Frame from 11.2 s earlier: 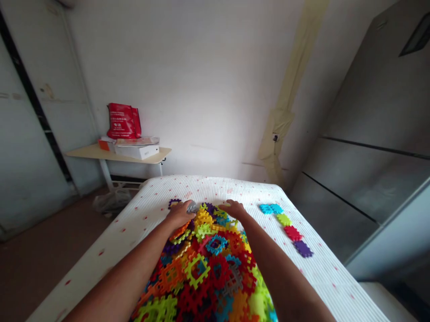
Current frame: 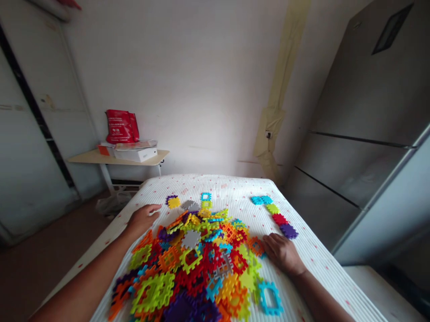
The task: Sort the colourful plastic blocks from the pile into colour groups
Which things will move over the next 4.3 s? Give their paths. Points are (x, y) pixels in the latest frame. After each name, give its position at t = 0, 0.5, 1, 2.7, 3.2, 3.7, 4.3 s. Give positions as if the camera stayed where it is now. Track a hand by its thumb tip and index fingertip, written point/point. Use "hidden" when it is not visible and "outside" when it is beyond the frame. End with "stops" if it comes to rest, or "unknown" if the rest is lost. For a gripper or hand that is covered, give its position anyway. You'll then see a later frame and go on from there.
solid yellow plastic block: (174, 203) hidden hidden (300, 247) stops
right hand: (265, 242)/(266, 248) (263, 241)/(265, 247) (262, 241)/(265, 247) (299, 255)/(299, 244) (300, 254)/(303, 254) (297, 252)/(303, 253) (298, 250)/(302, 244)

